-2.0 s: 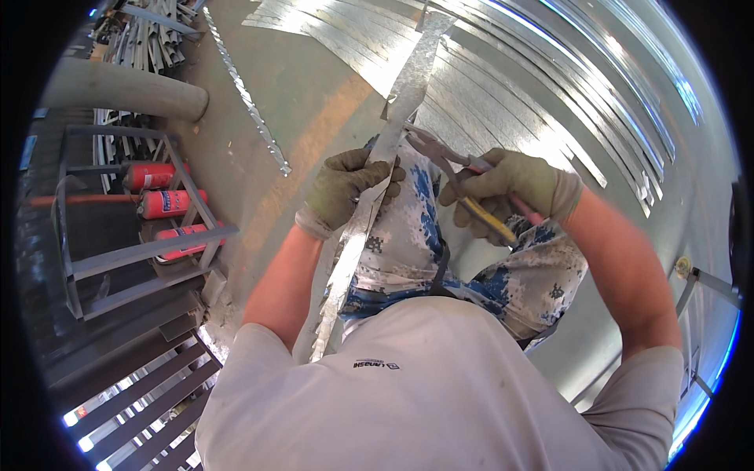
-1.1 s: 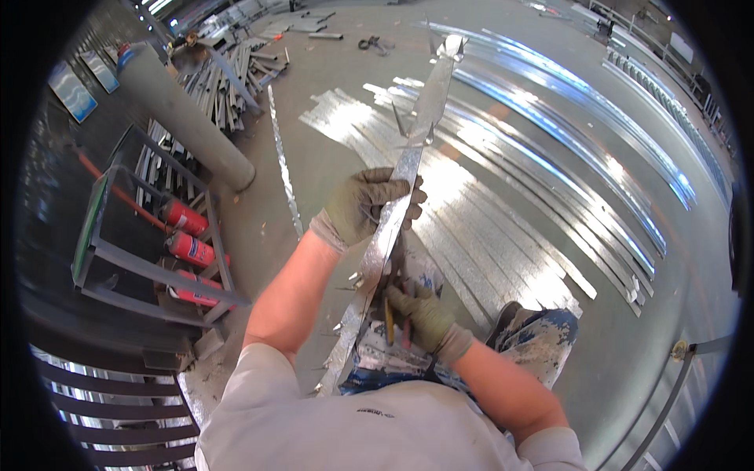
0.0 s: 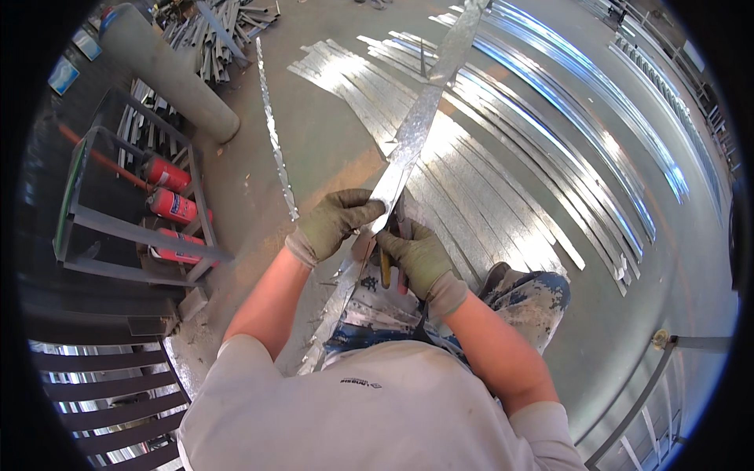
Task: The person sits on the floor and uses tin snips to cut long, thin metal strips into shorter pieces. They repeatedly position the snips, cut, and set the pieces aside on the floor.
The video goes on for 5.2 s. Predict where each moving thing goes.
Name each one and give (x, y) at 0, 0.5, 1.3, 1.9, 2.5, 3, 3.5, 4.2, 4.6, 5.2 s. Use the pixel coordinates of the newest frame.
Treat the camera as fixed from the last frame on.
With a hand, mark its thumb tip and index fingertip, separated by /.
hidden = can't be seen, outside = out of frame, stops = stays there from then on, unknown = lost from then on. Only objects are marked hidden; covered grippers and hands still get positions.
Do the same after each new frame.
long barbed metal strip: (385, 198) (391, 202) (394, 207) (396, 208) (392, 217) (393, 216) (393, 221) (391, 226) stops
yellow and red handled pliers: (395, 235) (450, 228) (462, 214) (464, 209) (466, 209) (462, 191) (465, 192) (461, 213) stops
left hand: (379, 208)/(383, 208) (394, 213)/(399, 211) (400, 211)/(404, 213) (421, 196)/(423, 203) (426, 192)/(421, 204) (429, 179)/(427, 189) (421, 196)/(427, 195) (425, 200)/(427, 199) (421, 202)/(424, 200) (420, 205)/(421, 201)
right hand: (379, 233)/(380, 240) (433, 239)/(433, 225) (458, 234)/(465, 207) (469, 236)/(471, 224) (471, 225)/(482, 212) (472, 203)/(482, 192) (473, 206)/(485, 190) (464, 238)/(464, 225) (462, 233)/(463, 224) (463, 229)/(465, 229)

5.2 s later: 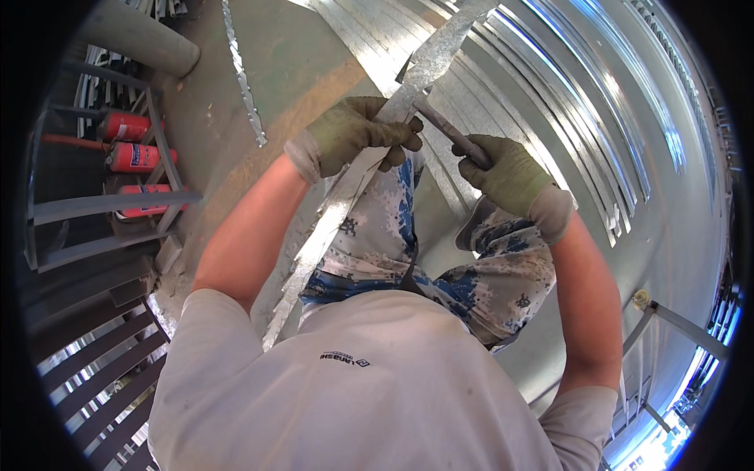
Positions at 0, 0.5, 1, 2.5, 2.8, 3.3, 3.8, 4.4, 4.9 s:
long barbed metal strip: (370, 161) (373, 158) (376, 159) (372, 166) (374, 161) (375, 160) (373, 160) (371, 151) (364, 139)
yellow and red handled pliers: (458, 139) (458, 141) (460, 144) (468, 148) (471, 150) (471, 152) (468, 152) (463, 160) (460, 159)
left hand: (409, 131)/(410, 125) (407, 112)/(414, 129) (406, 115)/(413, 132) (405, 117)/(412, 136) (403, 115)/(409, 134) (406, 117)/(413, 134) (401, 120)/(407, 133) (391, 113)/(400, 125) (351, 199)/(354, 205)
right hand: (463, 164)/(463, 162) (462, 169)/(460, 161) (470, 171)/(464, 165) (477, 183)/(469, 183) (478, 181)/(467, 182) (467, 174)/(464, 184) (467, 175)/(455, 183) (457, 180)/(443, 181) (451, 179)/(437, 179)

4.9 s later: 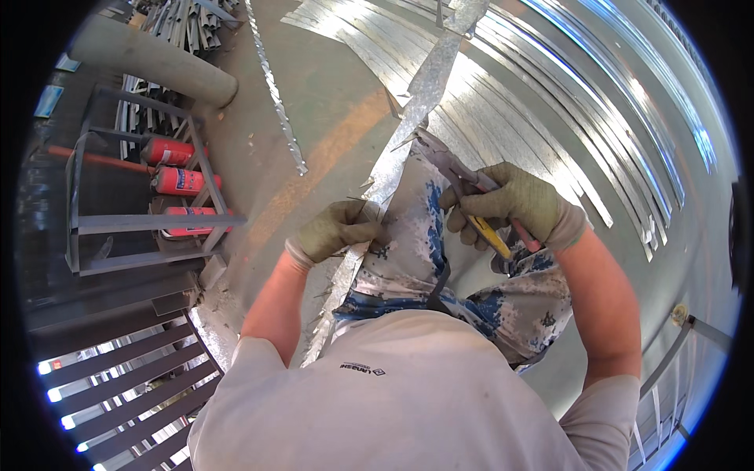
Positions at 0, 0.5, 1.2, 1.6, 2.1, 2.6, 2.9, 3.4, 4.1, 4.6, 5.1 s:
long barbed metal strip: (390, 171) (397, 125) (394, 146) (398, 147) (398, 148) (398, 146) (399, 145) (401, 144) (405, 154) stops
yellow and red handled pliers: (471, 186) (483, 144) (462, 161) (463, 159) (464, 162) (467, 161) (468, 160) (470, 163) (469, 153) (473, 150) (468, 171)
left hand: (380, 227)/(383, 231) (401, 159)/(404, 164) (408, 148)/(415, 144) (414, 149)/(419, 149) (415, 150)/(418, 148) (419, 151)/(420, 149) (418, 149)/(422, 150) (422, 151)/(422, 151) (429, 141)/(429, 143) (422, 140)/(429, 138) (414, 135)/(424, 132)
right hand: (462, 206)/(452, 206) (466, 154)/(452, 144) (460, 192)/(461, 177) (465, 187)/(465, 170) (470, 188)/(470, 171) (470, 188)/(470, 169) (471, 186)/(471, 165) (481, 183)/(477, 175) (478, 165)/(490, 154) (483, 167)/(491, 152) (474, 194)/(476, 185)

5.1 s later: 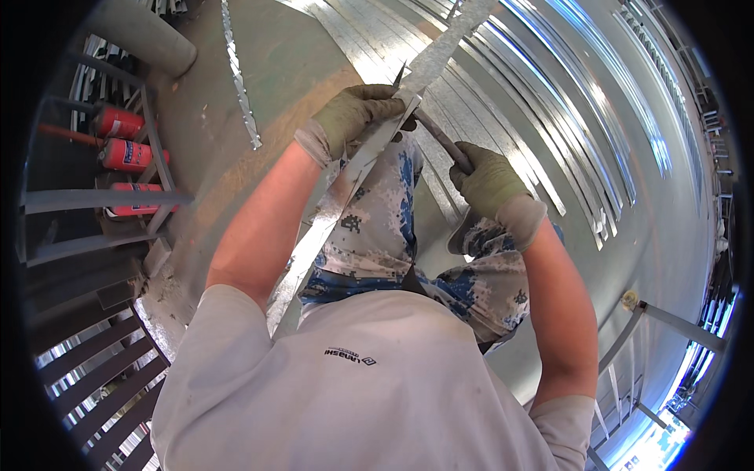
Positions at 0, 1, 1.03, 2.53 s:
long barbed metal strip: (390, 124) (384, 138) stops
yellow and red handled pliers: (449, 146) (449, 140) (450, 141) (467, 160)

